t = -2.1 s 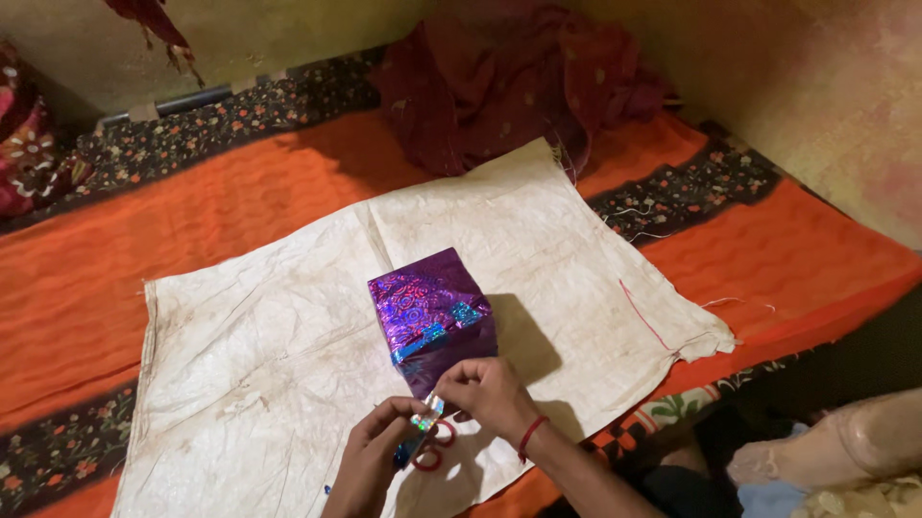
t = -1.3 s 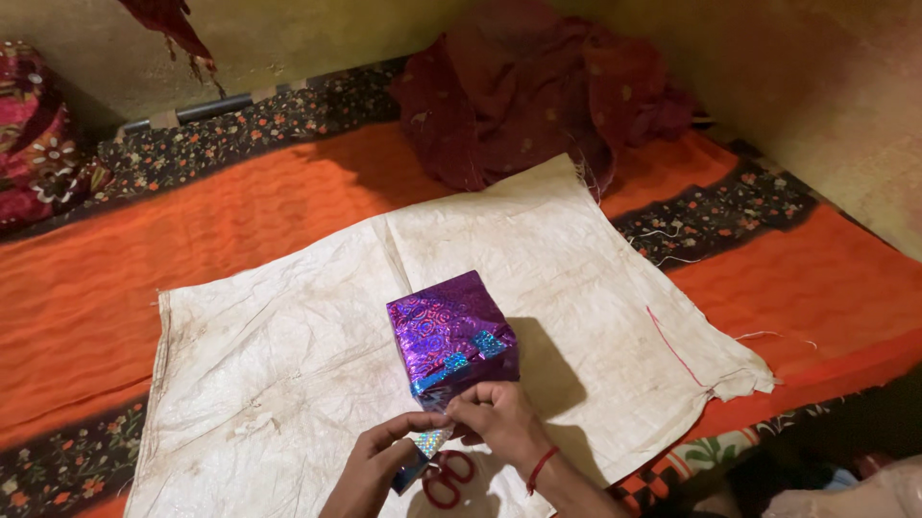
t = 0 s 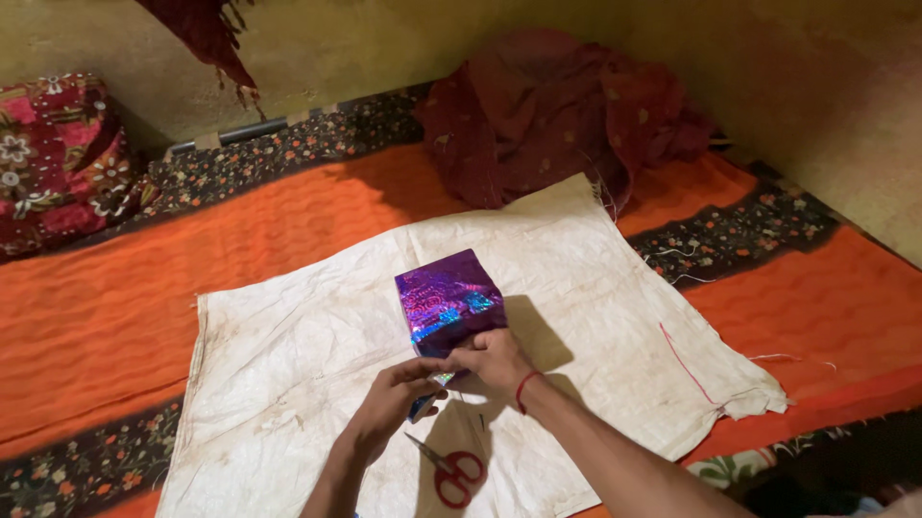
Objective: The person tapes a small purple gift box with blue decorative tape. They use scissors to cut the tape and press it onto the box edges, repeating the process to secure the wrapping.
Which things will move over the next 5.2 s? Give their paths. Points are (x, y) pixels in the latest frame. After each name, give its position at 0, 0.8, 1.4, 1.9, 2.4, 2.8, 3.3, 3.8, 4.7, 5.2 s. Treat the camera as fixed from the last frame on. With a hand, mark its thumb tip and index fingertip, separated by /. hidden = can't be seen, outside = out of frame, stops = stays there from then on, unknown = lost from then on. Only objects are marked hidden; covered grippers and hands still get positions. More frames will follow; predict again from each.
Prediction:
red-handled scissors: (449, 470) (449, 470) (449, 470) (443, 484) (448, 427) (447, 425) (449, 441) stops
roll of blue tape: (421, 406) (407, 451) (398, 454) (398, 462) (384, 453) (378, 440) (372, 451) (367, 446) (379, 464) (387, 466)
left hand: (435, 380)/(450, 369) (426, 411)/(448, 394) (417, 410)/(435, 395) (417, 417)/(435, 403) (400, 412)/(418, 397) (392, 402)/(407, 385) (392, 410)/(404, 389) (389, 406)/(398, 384) (407, 424)/(415, 400) (414, 425)/(422, 399)
right hand: (453, 356)/(454, 362) (455, 378)/(456, 391) (442, 433)/(460, 437) (458, 486)/(465, 463) (455, 424)/(451, 424) (436, 432)/(448, 430) (435, 450)/(445, 441) (443, 451)/(454, 441) (441, 461)/(453, 445) (437, 452)/(455, 442)

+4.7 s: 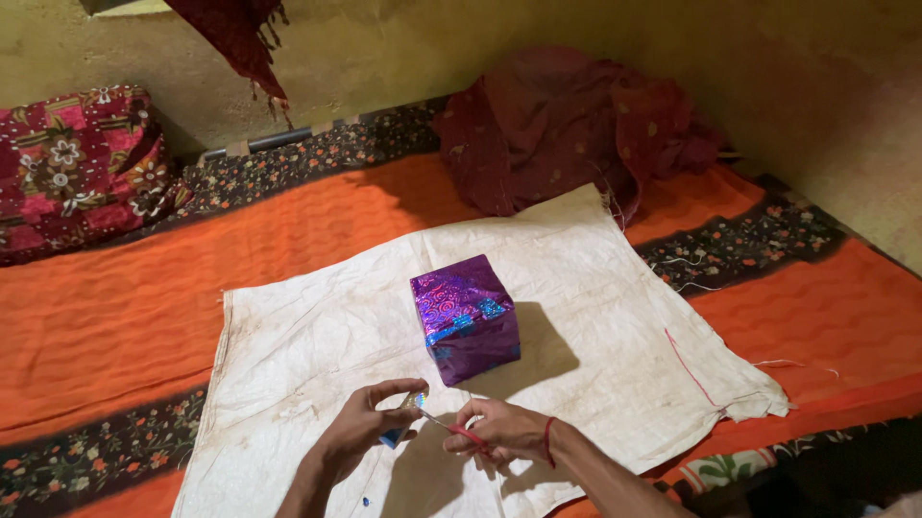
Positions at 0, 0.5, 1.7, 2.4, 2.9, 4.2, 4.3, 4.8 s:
red-handled scissors: (458, 430) (457, 426) (455, 426) (456, 430) (460, 427) (454, 451) stops
roll of blue tape: (392, 433) (399, 433) (397, 428) (400, 438) (414, 426) stops
left hand: (416, 413)/(424, 391) (423, 413)/(431, 390) (422, 416)/(433, 391) (425, 419)/(435, 392) (420, 425)/(431, 387) (434, 388)/(442, 383) (435, 386)/(444, 380) (434, 382)/(445, 376)
right hand: (448, 447)/(459, 435) (444, 439)/(461, 432) (438, 448)/(459, 436) (440, 450)/(458, 436) (440, 449)/(462, 435) (444, 384)/(439, 377) (446, 378)/(442, 377) (452, 375)/(446, 381)

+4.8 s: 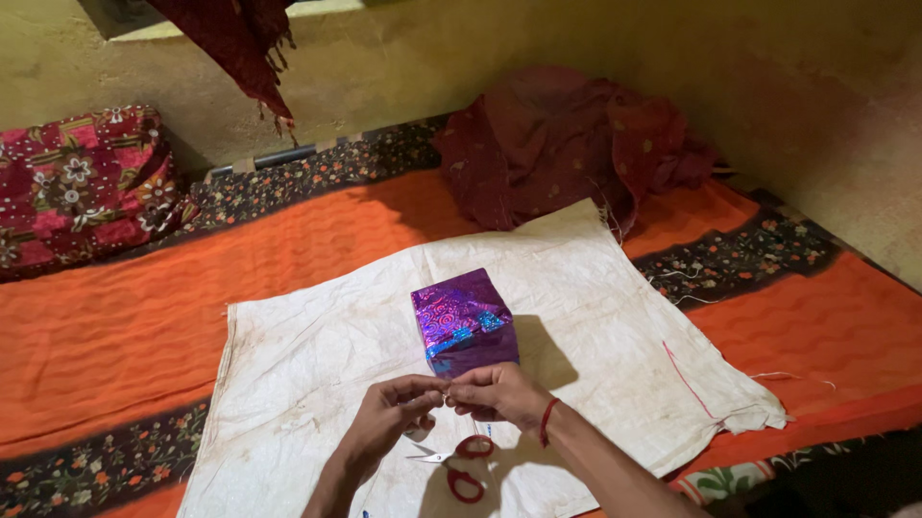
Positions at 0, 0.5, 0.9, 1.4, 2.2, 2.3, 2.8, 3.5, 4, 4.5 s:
cut piece of blue tape: (447, 394) (454, 394) (453, 395) (458, 393) (468, 373) (469, 372) (466, 357) (489, 321) (493, 331) (492, 333)
left hand: (437, 395)/(447, 389) (438, 397)/(445, 392) (443, 401)/(453, 393) (446, 398)/(457, 387) (460, 378)/(468, 365) (460, 376)/(468, 362) (458, 367)/(462, 350) (442, 349)/(421, 335) (434, 384)/(425, 353) (435, 368)/(418, 347)
right hand: (455, 388)/(448, 394) (472, 380)/(467, 385) (461, 388)/(454, 395) (467, 384)/(463, 393) (479, 364)/(473, 367) (478, 362)/(473, 367) (486, 350)/(482, 352) (494, 312)/(489, 315) (505, 325)/(499, 328) (507, 329)/(503, 338)

